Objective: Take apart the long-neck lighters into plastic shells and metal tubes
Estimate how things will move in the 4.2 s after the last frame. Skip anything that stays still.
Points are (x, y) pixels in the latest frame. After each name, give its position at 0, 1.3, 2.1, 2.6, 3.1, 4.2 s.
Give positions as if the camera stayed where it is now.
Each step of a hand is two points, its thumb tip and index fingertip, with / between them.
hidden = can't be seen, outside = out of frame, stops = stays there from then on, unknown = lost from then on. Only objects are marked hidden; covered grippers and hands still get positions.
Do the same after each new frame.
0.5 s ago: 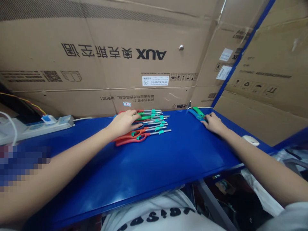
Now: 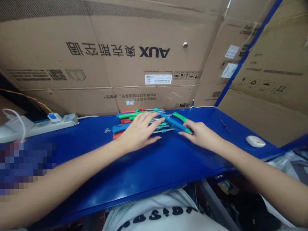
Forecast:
green lighter shell: (181, 118) (180, 117) (167, 146) (132, 179) (145, 152) (144, 148)
blue long-neck lighter: (176, 124) (144, 134) (137, 114) stops
left hand: (160, 135)/(163, 121) (144, 146)/(144, 136) (161, 150)/(158, 143) (136, 187)/(127, 188) (144, 164)/(140, 160) (141, 154)/(142, 146)
right hand: (180, 134)/(184, 132) (183, 129)/(180, 127) (173, 148)/(174, 148) (176, 175)/(185, 180) (169, 151)/(174, 153) (163, 135)/(163, 133)

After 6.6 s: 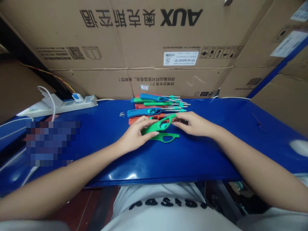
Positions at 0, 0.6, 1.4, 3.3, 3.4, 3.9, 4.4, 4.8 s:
green lighter shell: (159, 127) (143, 114) (150, 124) (152, 130) (155, 130) (156, 135) (158, 136) (140, 97)
red lighter shell: (160, 124) (160, 124) (160, 124) (160, 124) (160, 124) (160, 124) (160, 124) (153, 125)
metal lighter tube with teal clip: hidden (187, 123) (185, 118) (223, 107) (222, 108) (224, 116) stops
left hand: (158, 133)/(159, 123) (149, 123)/(146, 118) (154, 128)/(151, 126) (150, 135)/(159, 122) (151, 135)/(159, 124) (153, 142)/(159, 129) (158, 143)/(162, 132) (136, 108)/(136, 97)
right hand: (173, 124)/(173, 126) (171, 128)/(173, 132) (178, 119)/(183, 125) (216, 108)/(220, 109) (215, 109)/(221, 110) (187, 112)/(180, 112) (172, 123)/(170, 123) (171, 127)/(166, 123)

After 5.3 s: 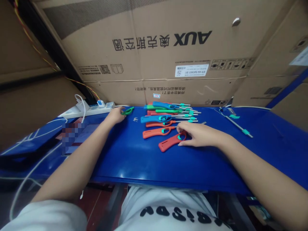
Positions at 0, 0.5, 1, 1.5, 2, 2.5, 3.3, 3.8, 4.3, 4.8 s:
red lighter shell: (172, 141) (173, 139) (171, 139) (172, 137) (164, 122) (165, 133) (159, 124) (168, 135) (170, 138) (171, 140)
metal lighter tube with teal clip: hidden hidden hidden hidden (181, 133) (193, 126) (174, 130) (186, 126) (212, 127) (233, 127)
left hand: (127, 116)/(128, 109) (171, 145)/(175, 132) (169, 144)/(173, 137) (172, 141)/(172, 134) (166, 127)/(164, 122) (169, 137)/(166, 136) (174, 131)/(173, 128) (170, 144)/(171, 128) (167, 143)/(171, 136) (165, 143)/(172, 138)
right hand: (179, 145)/(181, 136) (179, 149)/(180, 136) (174, 150)/(180, 138) (185, 138)/(185, 138) (183, 131)/(185, 134) (180, 128)/(180, 130) (167, 141)/(171, 130) (181, 133)/(184, 131) unknown

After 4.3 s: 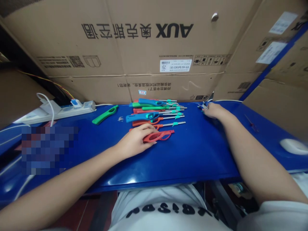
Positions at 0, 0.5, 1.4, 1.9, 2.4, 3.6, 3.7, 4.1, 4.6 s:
red lighter shell: (158, 136) (159, 138) (157, 137) (157, 139) (137, 102) (102, 112) stops
orange lighter shell: (135, 132) (135, 132) (135, 132) (135, 132) (135, 132) (151, 145) (154, 143) (155, 141) (156, 136)
metal lighter tube with teal clip: (197, 121) (215, 120) (218, 121) stops
left hand: (155, 142)/(159, 134) (153, 142)/(160, 136) (158, 144)/(160, 134) (151, 147)/(155, 139) (129, 113)/(130, 103) (149, 137)/(150, 127) (156, 148)/(157, 136) (153, 147)/(157, 140) (154, 141)/(155, 135)

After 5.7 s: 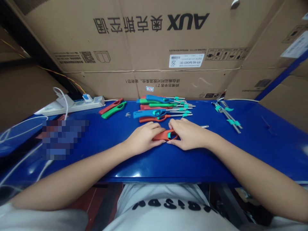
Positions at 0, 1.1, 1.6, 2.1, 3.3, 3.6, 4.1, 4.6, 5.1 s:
orange lighter shell: (165, 135) (149, 119) (159, 130) (161, 131) (153, 119) (156, 121) (156, 127) (158, 125) (161, 127)
metal lighter tube with teal clip: hidden (182, 123) (183, 121) (184, 120) (169, 124) (174, 127) (190, 118) (216, 107) (223, 107)
left hand: (164, 141)/(166, 133) (162, 129)/(156, 119) (162, 135)/(159, 131) (158, 134)/(160, 130) (166, 122)/(163, 124) (165, 129)/(163, 123) (155, 135)/(159, 121) (153, 130)/(161, 117) (157, 131)/(161, 122)
right hand: (169, 142)/(172, 133) (175, 127)/(176, 126) (175, 124)/(178, 127) (174, 122)/(180, 127) (163, 128)/(163, 124) (173, 133)/(169, 131) (187, 123)/(189, 122) (210, 107)/(216, 104) (207, 109)/(207, 108)

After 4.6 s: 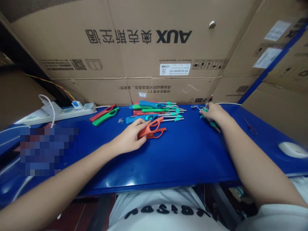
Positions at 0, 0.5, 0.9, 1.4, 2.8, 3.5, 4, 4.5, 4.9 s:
orange lighter shell: (151, 130) (154, 132) (153, 134) (106, 104) (104, 112) stops
orange lighter shell: (150, 124) (150, 124) (150, 124) (153, 136) (157, 142) (159, 144) (160, 138) (152, 122) (156, 132)
metal lighter tube with teal clip: (205, 111) (210, 111) (214, 115) stops
metal lighter tube with teal clip: hidden hidden hidden hidden hidden hidden hidden (171, 128) (181, 127)
left hand: (147, 135)/(154, 122) (151, 136)/(155, 127) (148, 139)/(153, 129) (109, 110)/(106, 107) (158, 145)/(157, 142) (157, 146)/(156, 140) (162, 142)/(159, 138) (156, 126)/(156, 122) (161, 141)/(155, 133)
right hand: (200, 111)/(205, 108) (197, 113)/(197, 112) (172, 123)/(167, 118) (182, 129)/(179, 127) (166, 148)/(169, 138) (164, 148)/(168, 139) (172, 136)/(172, 136) (167, 129)/(170, 133) (169, 129)/(175, 134)

